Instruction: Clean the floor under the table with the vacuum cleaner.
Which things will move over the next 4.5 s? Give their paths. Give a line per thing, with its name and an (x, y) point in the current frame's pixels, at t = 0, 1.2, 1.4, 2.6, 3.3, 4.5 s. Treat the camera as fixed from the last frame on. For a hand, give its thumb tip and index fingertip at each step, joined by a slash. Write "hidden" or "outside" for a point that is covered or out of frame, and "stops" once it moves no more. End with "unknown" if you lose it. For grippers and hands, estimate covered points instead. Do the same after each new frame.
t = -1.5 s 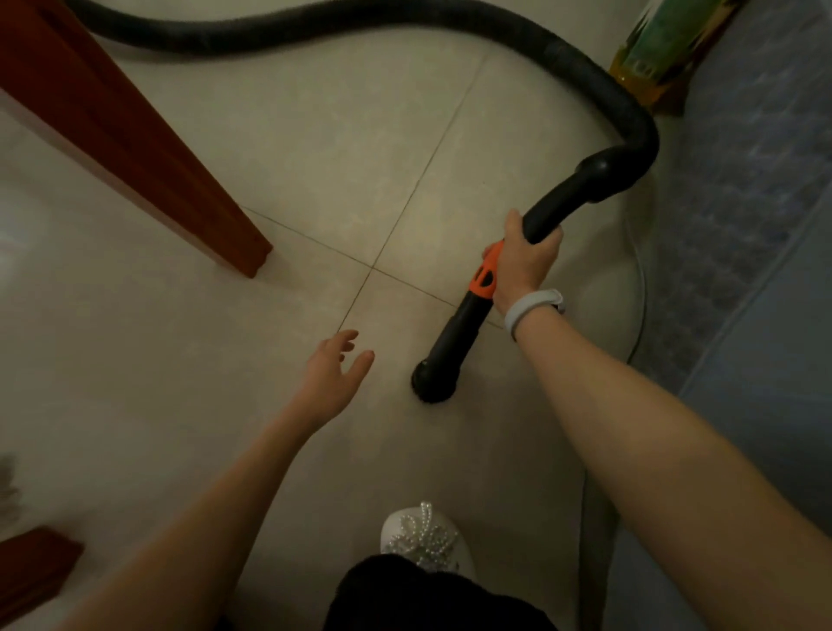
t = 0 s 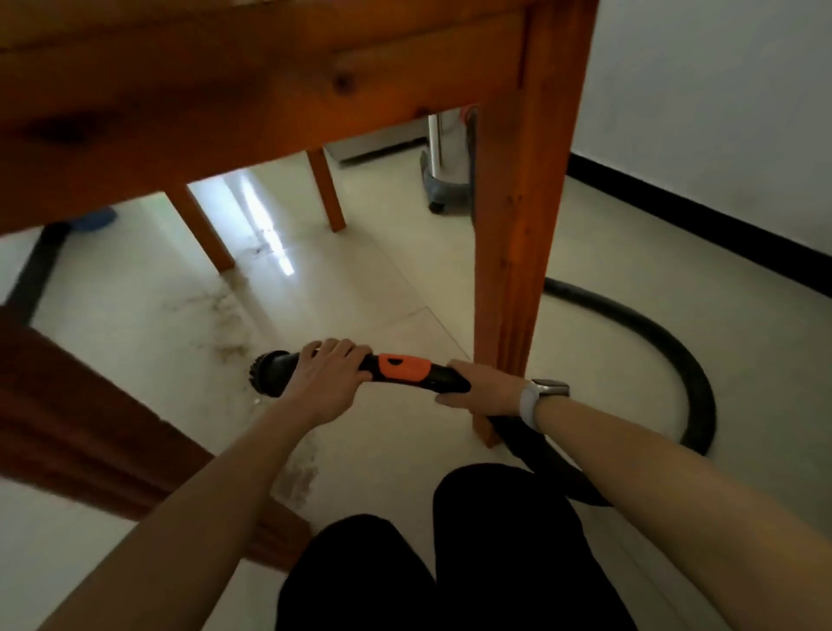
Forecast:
black vacuum hose with orange-trimmed handle and round nozzle: (442, 379) (345, 423) (356, 439) (412, 504) (424, 475) (429, 455)
left hand: (367, 361)/(371, 341) (333, 475)/(309, 449) (347, 513)/(321, 491) (365, 583)/(332, 561) (359, 574)/(325, 554) (370, 544)/(338, 522)
right hand: (433, 397)/(442, 387) (351, 446)/(348, 430) (363, 456)/(357, 446) (404, 521)/(405, 508) (420, 489)/(406, 473) (423, 465)/(425, 453)

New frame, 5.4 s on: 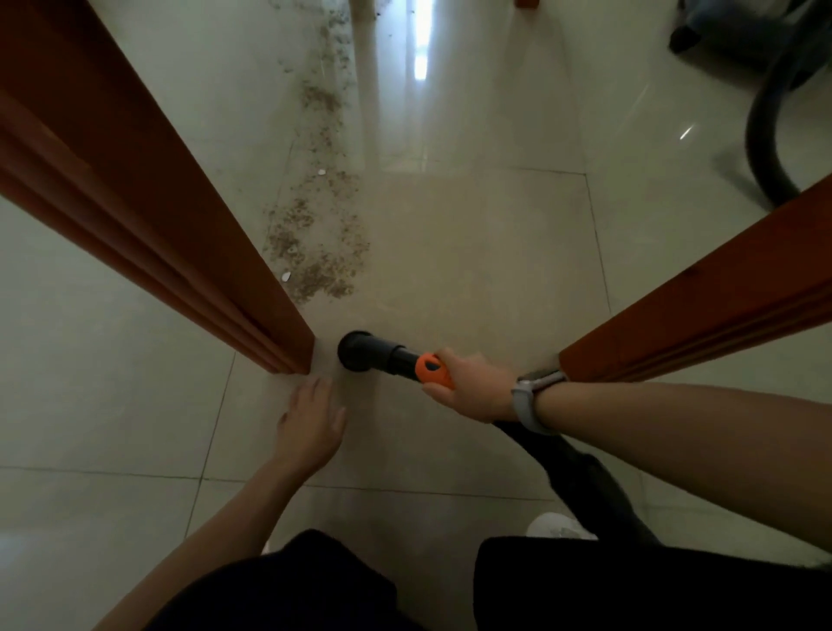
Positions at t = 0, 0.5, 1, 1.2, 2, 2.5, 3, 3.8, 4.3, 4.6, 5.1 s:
black vacuum hose with orange-trimmed handle and round nozzle: (434, 371) (399, 332) (436, 353) (427, 343) (432, 313) (463, 319) (449, 320) (475, 326) (420, 312) (390, 294) (456, 329)
left hand: (344, 401)/(326, 371) (361, 305)/(358, 321) (393, 306)/(392, 312) (389, 297)/(384, 304) (394, 274)/(334, 305) (423, 277)/(364, 308) (407, 276)/(348, 304) (431, 289)/(377, 313) (365, 273)/(362, 296) (336, 264)/(335, 282) (401, 290)/(401, 304)
right hand: (425, 382)/(435, 359) (386, 355)/(396, 332) (441, 395)/(442, 374) (433, 384)/(429, 366) (433, 330)/(438, 333) (468, 334)/(475, 338) (451, 336)/(460, 339) (480, 348)/(487, 343) (423, 327)/(431, 317) (399, 309)/(411, 296) (459, 348)/(466, 323)

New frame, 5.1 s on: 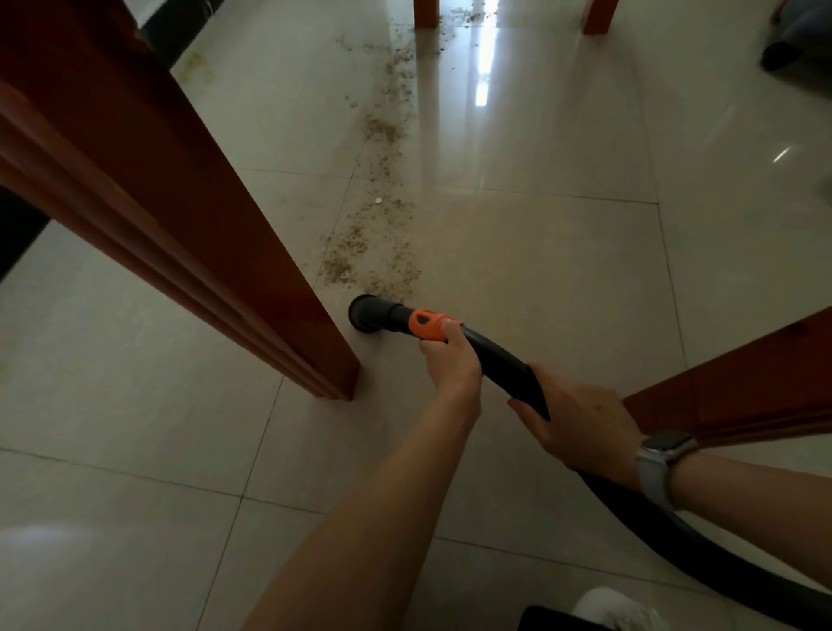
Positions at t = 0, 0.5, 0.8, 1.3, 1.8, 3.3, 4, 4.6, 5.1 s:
black vacuum hose with orange-trimmed handle and round nozzle: (504, 368) (495, 386) (529, 386) (510, 334) (535, 345) (532, 377) (488, 362) (461, 333) (447, 293)
left hand: (448, 324)/(448, 336) (444, 327)/(443, 338) (488, 327)/(481, 337) (482, 278)/(477, 295) (506, 293)/(503, 302) (502, 323)/(494, 334) (450, 310)/(443, 318) (427, 284)/(421, 294) (424, 248)/(421, 264)
right hand: (507, 391)/(516, 363) (489, 415)/(505, 399) (517, 423)/(535, 410) (498, 365)/(513, 354) (524, 380)/(538, 368) (526, 412)/(531, 398) (477, 393)/(479, 379) (454, 359)/(460, 349) (437, 318)/(450, 312)

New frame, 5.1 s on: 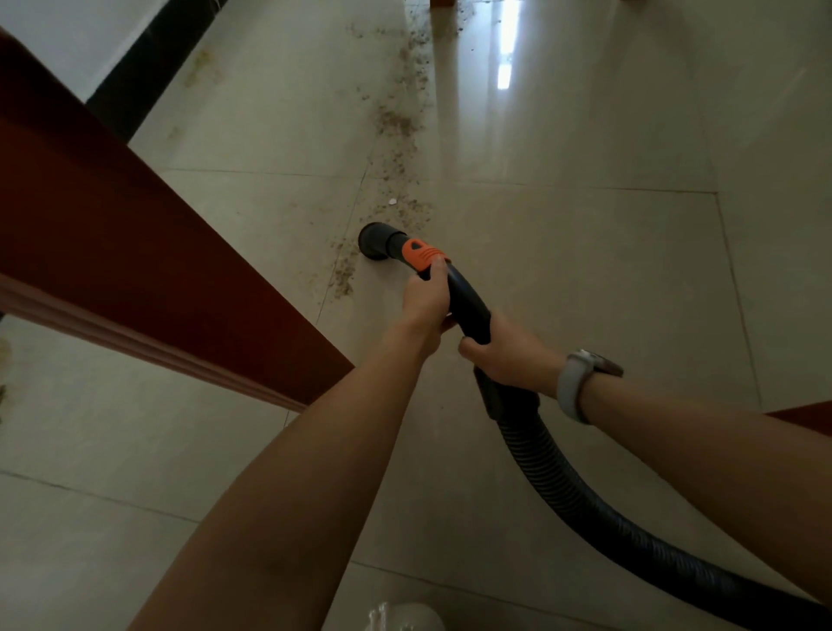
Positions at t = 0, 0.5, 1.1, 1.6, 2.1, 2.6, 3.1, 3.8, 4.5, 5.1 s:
black vacuum hose with orange-trimmed handle and round nozzle: (469, 310) (459, 292) (457, 320) (476, 347) (452, 336) (470, 339) (493, 365) (410, 323) (477, 365) (545, 367)
left hand: (441, 260)/(440, 276) (437, 252)/(434, 267) (426, 272)/(430, 283) (439, 294)/(434, 306) (414, 285)/(416, 296) (426, 285)/(425, 293) (447, 307)/(431, 319) (355, 285)/(352, 298) (416, 304)/(394, 316) (503, 294)/(485, 301)
right hand: (458, 341)/(473, 332) (446, 326)/(454, 324) (451, 354)/(462, 347) (467, 385)/(475, 373) (447, 372)/(459, 361) (462, 378)/(471, 366) (484, 401)/(490, 392) (416, 357)/(426, 337) (464, 400)/(479, 380) (528, 399)/(555, 391)

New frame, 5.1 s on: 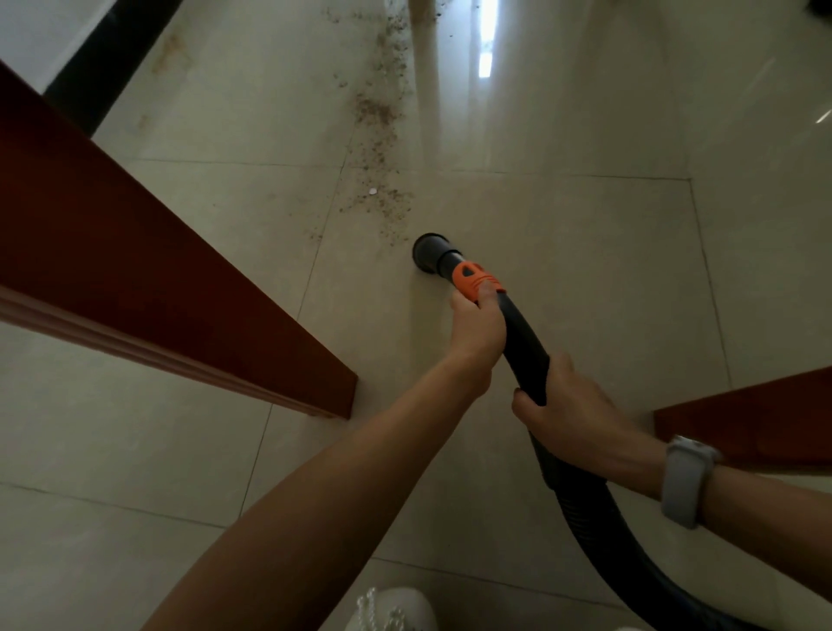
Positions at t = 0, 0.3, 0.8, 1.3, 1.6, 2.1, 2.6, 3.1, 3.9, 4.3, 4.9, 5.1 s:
black vacuum hose with orange-trimmed handle and round nozzle: (525, 353) (538, 358) (483, 352) (435, 336) (449, 349) (453, 315) (478, 337) (477, 382) (521, 346) (533, 368) (521, 312) (515, 267)
left hand: (483, 281)/(467, 289) (507, 287)/(489, 288) (443, 288)/(429, 289) (399, 275)/(409, 278) (416, 284)/(423, 293) (434, 268)/(448, 286) (452, 283)/(459, 294) (447, 318)/(459, 338) (501, 285)/(505, 309) (513, 309)/(521, 325) (488, 289)/(481, 297) (447, 363)/(413, 325)
right hand: (509, 385)/(536, 375) (520, 395)/(543, 385) (469, 388)/(489, 375) (420, 392)/(444, 378) (439, 431)/(465, 407) (436, 379)/(464, 369) (470, 416)/(480, 404) (477, 466)/(484, 436) (516, 423)/(529, 413) (531, 449)/(543, 435) (516, 378)/(543, 370) (507, 328)/(534, 328)

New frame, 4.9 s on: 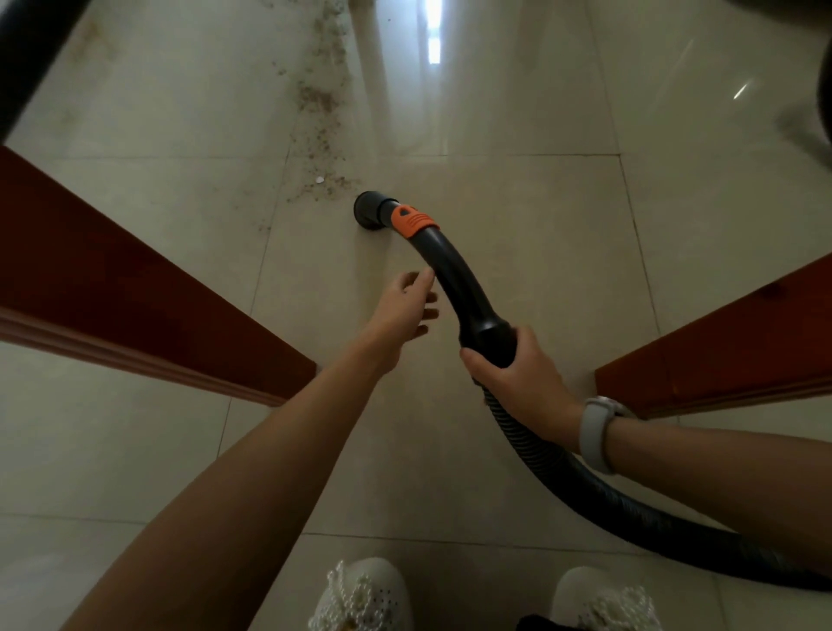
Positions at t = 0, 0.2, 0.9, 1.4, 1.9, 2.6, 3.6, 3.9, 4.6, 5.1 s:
black vacuum hose with orange-trimmed handle and round nozzle: (462, 286) (454, 244) (439, 235) (402, 177) (421, 198) (387, 178) (403, 226) (363, 195) (363, 211) (368, 248)
left hand: (431, 266)/(428, 276) (401, 343)/(367, 310) (382, 403)/(362, 343) (381, 408)/(364, 342) (382, 407)/(364, 341) (380, 408)/(364, 341) (380, 408)/(364, 342) (380, 407)/(365, 341) (378, 411)/(361, 348) (377, 414)/(360, 349)
right hand: (460, 348)/(487, 339) (450, 302)/(477, 301) (445, 292)/(460, 299) (403, 226)/(424, 236) (428, 246)/(442, 259) (386, 225)/(409, 239) (417, 275)/(431, 281) (364, 241)/(386, 252) (378, 252)/(393, 258) (393, 291)/(406, 294)

